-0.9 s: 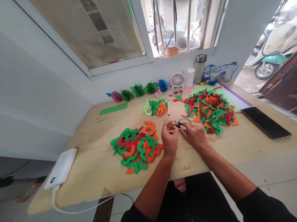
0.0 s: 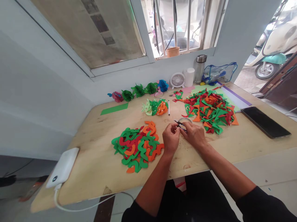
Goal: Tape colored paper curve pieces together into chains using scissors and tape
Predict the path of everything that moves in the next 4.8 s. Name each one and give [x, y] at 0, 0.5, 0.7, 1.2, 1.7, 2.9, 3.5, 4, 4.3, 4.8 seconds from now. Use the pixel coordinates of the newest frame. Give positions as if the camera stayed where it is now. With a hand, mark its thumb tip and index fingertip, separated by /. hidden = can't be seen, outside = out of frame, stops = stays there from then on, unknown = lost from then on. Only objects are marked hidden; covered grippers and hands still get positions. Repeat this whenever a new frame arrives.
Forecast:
blue-grey thread snips with black blades: [182, 126] [182, 126] [182, 127] [183, 127] [187, 124] [188, 123] [194, 130] stops
left hand: [178, 128]/[179, 125] [178, 125]/[180, 127] [177, 124]/[181, 127] [172, 123]/[177, 127] [161, 125]/[166, 136] [152, 137]/[155, 145] [156, 134]/[157, 150] [154, 133]/[157, 150] [155, 143]/[161, 157] [141, 168]/[147, 173]
right hand: [180, 128]/[182, 124] [180, 128]/[181, 124] [179, 128]/[181, 125] [181, 128]/[183, 124] [186, 125]/[188, 123] [192, 125]/[193, 125] [193, 132]/[195, 132] [189, 142]/[190, 141] stops

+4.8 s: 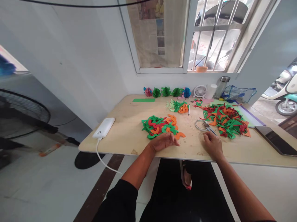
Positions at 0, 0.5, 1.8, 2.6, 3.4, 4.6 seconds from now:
orange wavy paper piece: [180, 136] [181, 130] [193, 126] [182, 127] [183, 128] [186, 121]
left hand: [170, 135]/[173, 141] [169, 123]/[172, 128] [186, 114]/[190, 118] [181, 112]/[186, 116] [182, 113]/[187, 116] [181, 111]/[183, 110]
right hand: [204, 135]/[203, 136] [202, 136]/[201, 136] [192, 130]/[193, 136] [189, 116]/[187, 116] [189, 117]/[188, 117] [187, 120]/[190, 114]

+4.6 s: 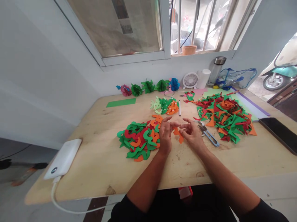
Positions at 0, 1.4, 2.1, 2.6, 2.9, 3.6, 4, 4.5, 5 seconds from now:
orange wavy paper piece: [179, 134] [180, 126] [180, 126] [183, 129] [185, 130] [185, 133] stops
left hand: [168, 123]/[172, 118] [176, 125]/[181, 123] [178, 126]/[182, 123] [183, 128]/[188, 125] [185, 129]/[189, 125] stops
right hand: [180, 131]/[183, 120] [182, 128]/[187, 118] [187, 125]/[187, 122] [188, 124]/[187, 123] [190, 124]/[187, 123] [189, 124]/[188, 124] stops

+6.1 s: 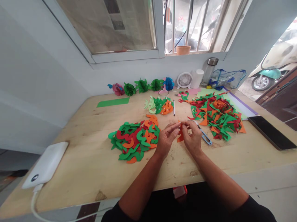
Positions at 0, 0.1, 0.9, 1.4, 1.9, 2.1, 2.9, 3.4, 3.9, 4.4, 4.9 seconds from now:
orange wavy paper piece: [181, 133] [181, 133] [181, 132] [183, 134] [186, 134] [185, 134] [181, 128] [176, 123] [177, 123] [178, 130] [174, 135]
left hand: [178, 130]/[182, 125] [179, 130]/[181, 125] [177, 130]/[180, 124] [178, 130]/[183, 126] [181, 131]/[186, 132] [183, 132]/[187, 132] [177, 129]/[181, 126] [175, 127]/[176, 122] [177, 128]/[177, 122] [176, 128]/[178, 128] [174, 127]/[176, 130]
right hand: [184, 126]/[180, 125] [184, 126]/[180, 124] [185, 126]/[181, 122] [183, 124]/[181, 125] [186, 122]/[185, 125] [186, 122]/[185, 124] [188, 122]/[187, 120] [180, 129]/[178, 130] [180, 129]/[178, 129] [181, 127]/[179, 128] [178, 129]/[175, 128]

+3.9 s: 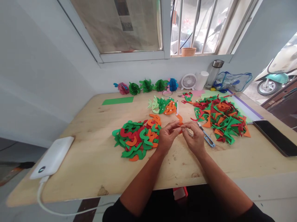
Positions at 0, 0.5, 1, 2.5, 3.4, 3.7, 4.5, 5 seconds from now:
orange wavy paper piece: [180, 123] [181, 131] [177, 135] [178, 133] [177, 127] [178, 127] [181, 124] [180, 125]
left hand: [181, 129]/[180, 122] [180, 128]/[182, 128] [178, 127]/[179, 131] [179, 128]/[179, 132] [176, 128]/[174, 123] [176, 128]/[174, 122] [181, 131]/[179, 128] [180, 129]/[179, 130]

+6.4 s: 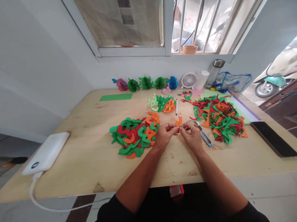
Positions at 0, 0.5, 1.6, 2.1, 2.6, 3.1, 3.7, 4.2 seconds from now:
right hand: [181, 128]/[180, 129] [184, 126]/[181, 126] [201, 120]/[198, 120] [199, 123]/[198, 123] [198, 122]/[197, 123] [202, 116]/[203, 119] [177, 126]/[176, 127] [177, 122]/[178, 124]

